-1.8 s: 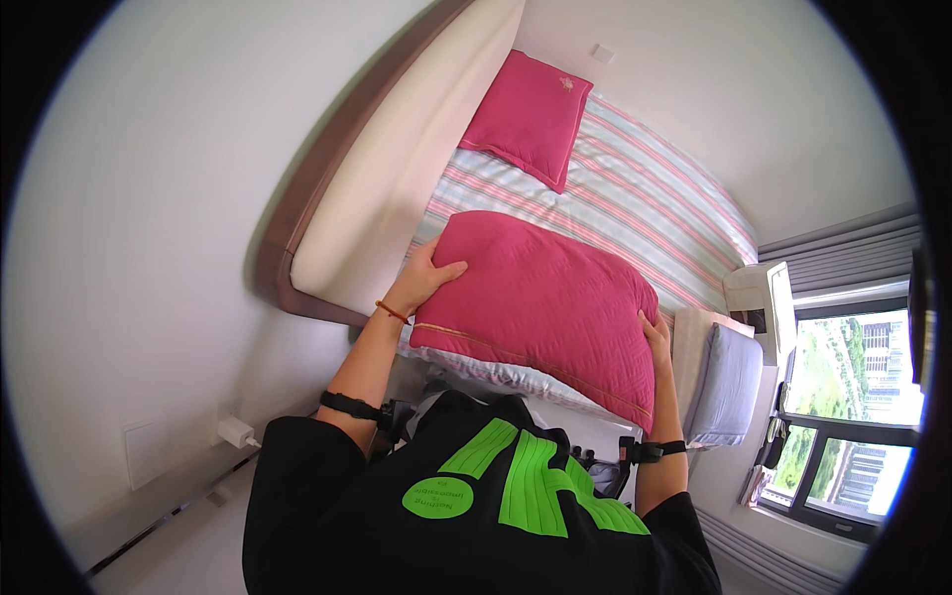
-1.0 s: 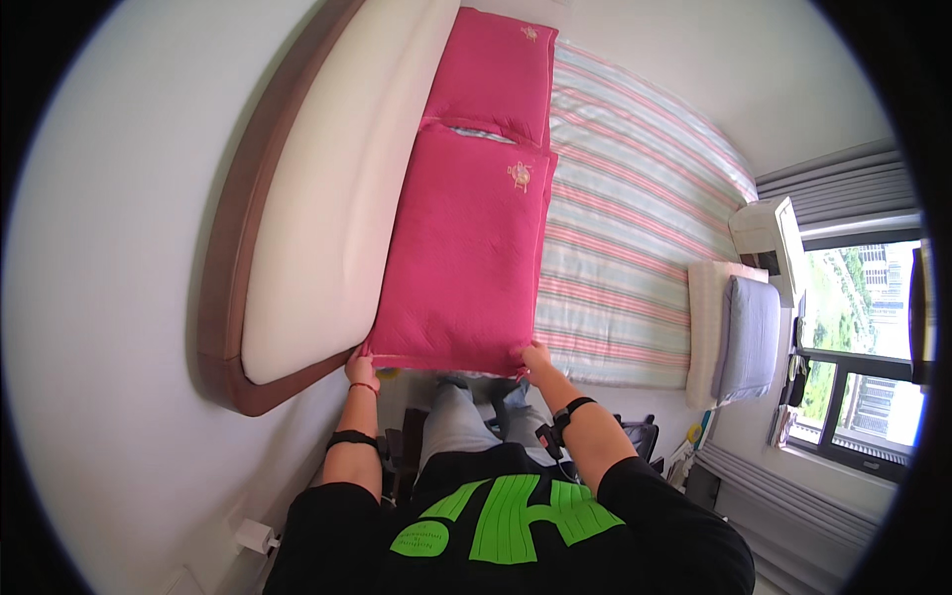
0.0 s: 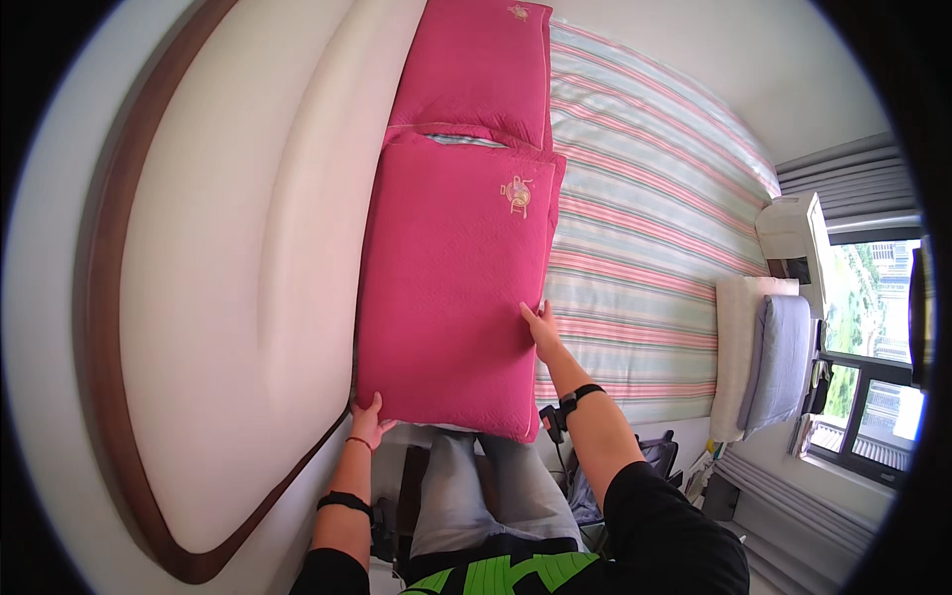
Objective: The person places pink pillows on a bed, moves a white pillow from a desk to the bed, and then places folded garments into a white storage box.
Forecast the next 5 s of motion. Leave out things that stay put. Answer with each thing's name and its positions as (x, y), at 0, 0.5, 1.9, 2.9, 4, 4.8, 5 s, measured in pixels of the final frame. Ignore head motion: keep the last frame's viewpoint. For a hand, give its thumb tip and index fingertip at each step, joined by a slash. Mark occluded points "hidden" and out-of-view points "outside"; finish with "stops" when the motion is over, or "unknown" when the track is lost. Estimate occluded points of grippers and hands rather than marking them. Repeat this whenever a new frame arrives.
pink pillow: (454, 283) (465, 273) (449, 306) stops
white cushion with cat print: hidden hidden (462, 554) (460, 545) (466, 542) outside outside
left hand: (379, 393)/(366, 390) (383, 396)/(370, 393) (448, 479)/(433, 471) (513, 552)/(503, 558) (469, 573)/(472, 575) outside outside
right hand: (524, 308)/(535, 301) (526, 288)/(537, 274) (701, 378)/(697, 377) (646, 327)/(636, 321) (639, 399)/(631, 389) (591, 576)/(546, 573) (631, 540)/(609, 538)

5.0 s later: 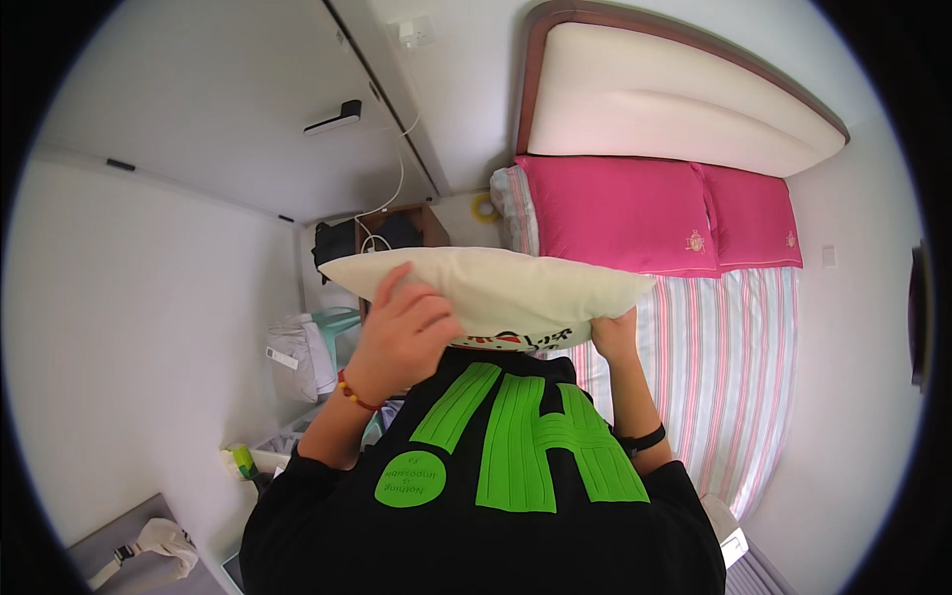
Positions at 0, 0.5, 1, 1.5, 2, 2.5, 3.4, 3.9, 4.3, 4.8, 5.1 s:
white cushion with cat print: (491, 297) (583, 308) (589, 271) (587, 194) (571, 135) (611, 191) (661, 220) (605, 173) (571, 131) (582, 108) (570, 135)
left hand: (445, 336)/(448, 329) (494, 323)/(503, 298) (550, 235)/(555, 229) (524, 160)/(548, 162) (467, 114)/(520, 120) (451, 137)/(464, 117) (555, 241)/(561, 228) (511, 161)/(524, 147) (467, 135)/(494, 120) (453, 139)/(484, 121) (511, 189)/(507, 158)
right hand: (587, 305)/(589, 281) (692, 307)/(686, 290) (673, 268)/(698, 257) (599, 276)/(645, 214) (545, 297)/(582, 227) (699, 307)/(683, 256) (586, 360)/(646, 267) (756, 302)/(791, 249) (703, 240)/(713, 232) (586, 261)/(611, 233) (601, 279)/(632, 222)

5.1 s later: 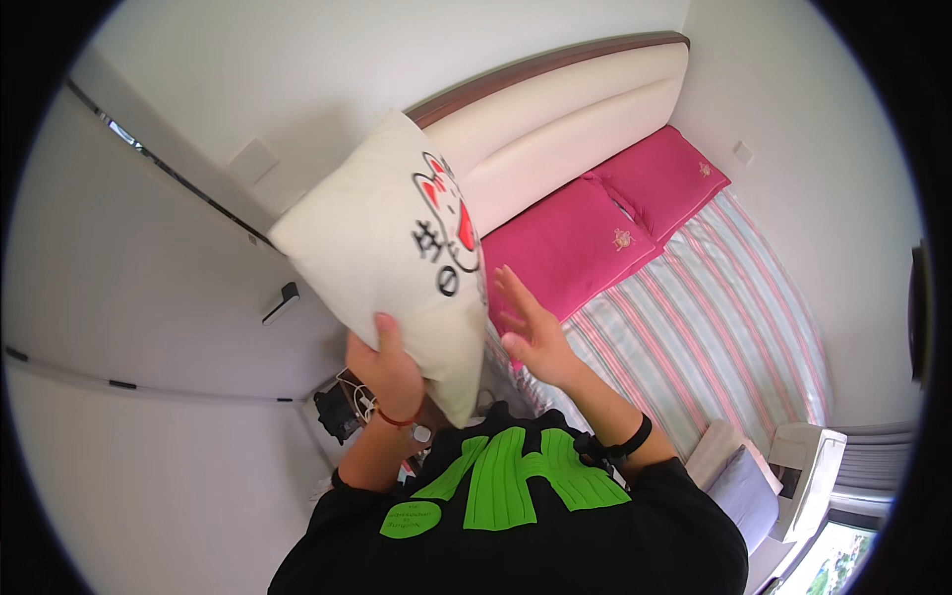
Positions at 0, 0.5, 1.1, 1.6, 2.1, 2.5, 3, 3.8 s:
white cushion with cat print: (405, 260) (533, 223) (525, 324) (557, 334) (578, 264) (578, 206) (560, 204) (561, 190)
left hand: (388, 318)/(382, 296) (520, 370)/(532, 319) (460, 350)/(464, 333) (508, 355)/(508, 314) (546, 218)/(553, 224) (536, 182)/(539, 187) (503, 178)/(507, 184) (634, 192)/(588, 203)
right hand: (497, 339)/(509, 280) (574, 282)/(570, 268) (632, 303)/(621, 301) (660, 305)/(648, 300) (669, 273)/(664, 268) (673, 392)/(672, 387) (637, 438)/(635, 434) (785, 408)/(764, 403)

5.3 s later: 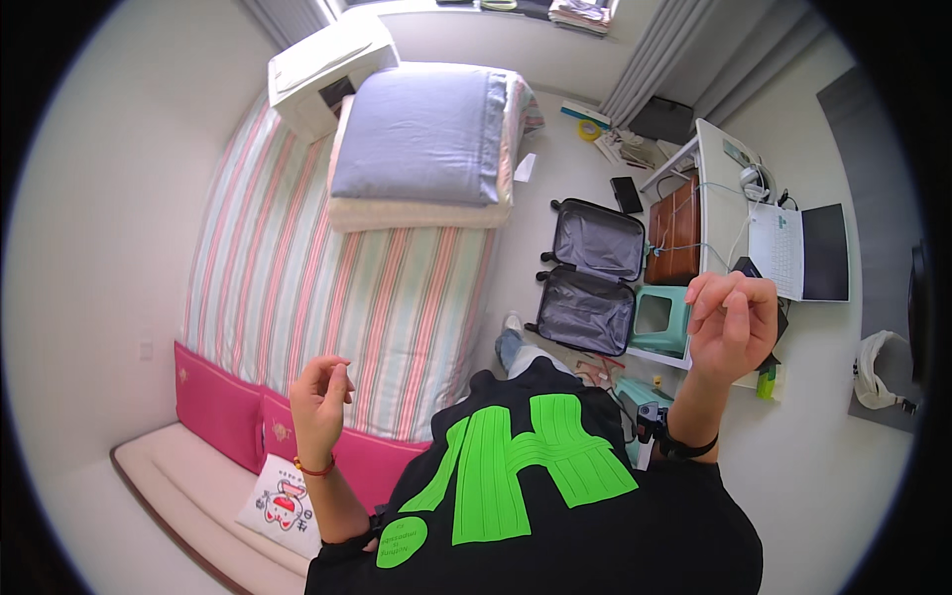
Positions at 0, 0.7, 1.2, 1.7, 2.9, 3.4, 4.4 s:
left hand: (337, 366)/(343, 362) (459, 167)/(457, 162) (463, 181)/(452, 172) (458, 176)/(438, 183) (493, 106)/(491, 114) (534, 104)/(535, 107) (489, 47)/(492, 53)
right hand: (735, 291)/(727, 292) (720, 162)/(714, 180) (644, 77)/(649, 81) (636, 40)/(640, 49) outside outside (358, 1)/(360, 4)

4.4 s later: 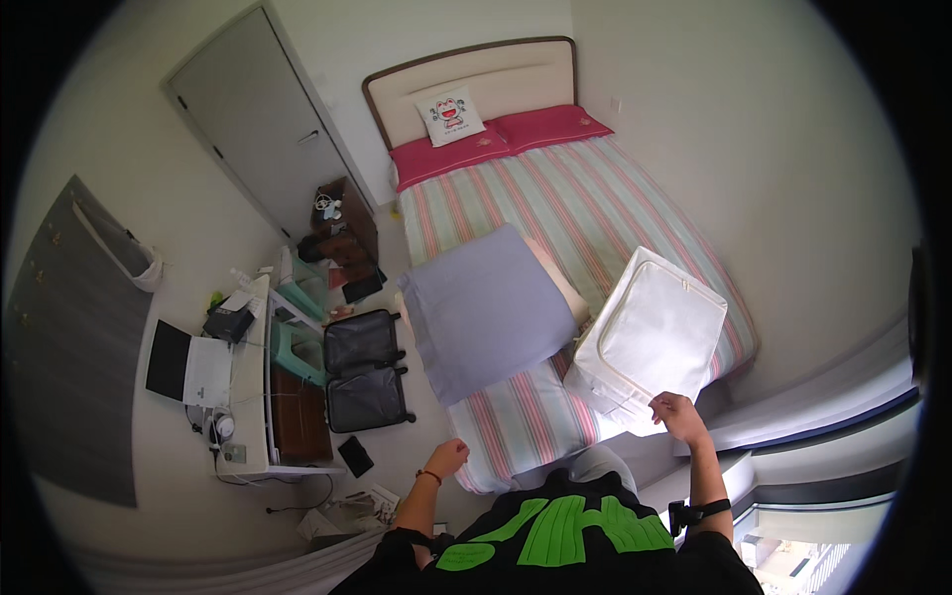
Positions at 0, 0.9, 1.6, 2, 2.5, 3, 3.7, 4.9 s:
white fabric storage box: (652, 339) (623, 346) (640, 352) (641, 343) (659, 332) (687, 327) (696, 313) (718, 287)
left hand: (468, 450)/(465, 452) (604, 403)/(595, 399) (574, 357)/(561, 359) (575, 370)/(567, 377) (638, 415)/(636, 427) (674, 377)/(667, 388) (672, 350)/(669, 357) (692, 314)/(690, 322)
right hand: (659, 401)/(658, 407) (670, 387)/(673, 407) (688, 374)/(687, 388) (696, 346)/(699, 362) (710, 291)/(713, 297) (728, 295)/(736, 307) (743, 283)/(750, 296) (757, 267)/(763, 280)

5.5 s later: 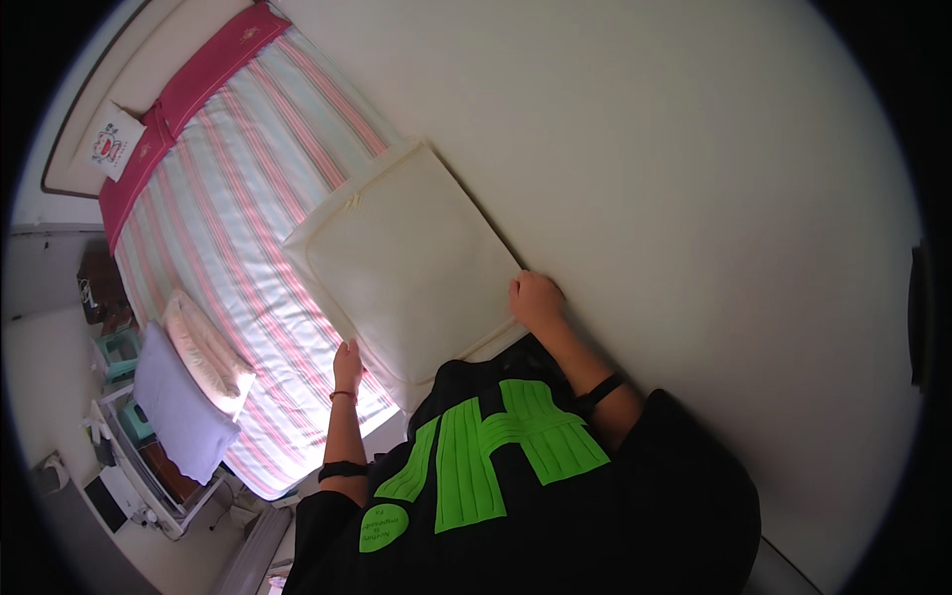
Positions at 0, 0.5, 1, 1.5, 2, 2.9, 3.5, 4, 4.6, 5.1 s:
white fabric storage box: (409, 268) (418, 275) (417, 278) (419, 279) (430, 283) stops
left hand: (353, 339)/(358, 349) (349, 327)/(351, 334) (341, 318)/(345, 324) (345, 318)/(344, 322) (362, 333)/(359, 334) (371, 350)/(372, 356) (294, 387)/(301, 373) (332, 412)/(339, 406) (354, 422)/(362, 416) (343, 415)/(351, 410)
right hand: (510, 283)/(519, 287) (534, 306)/(540, 327) (535, 299)/(524, 317) (530, 303)/(531, 322) (540, 317)/(542, 334) (564, 329)/(553, 339) (577, 348)/(571, 347) (744, 385)/(789, 402) (745, 361)/(798, 370) (742, 370)/(794, 372)

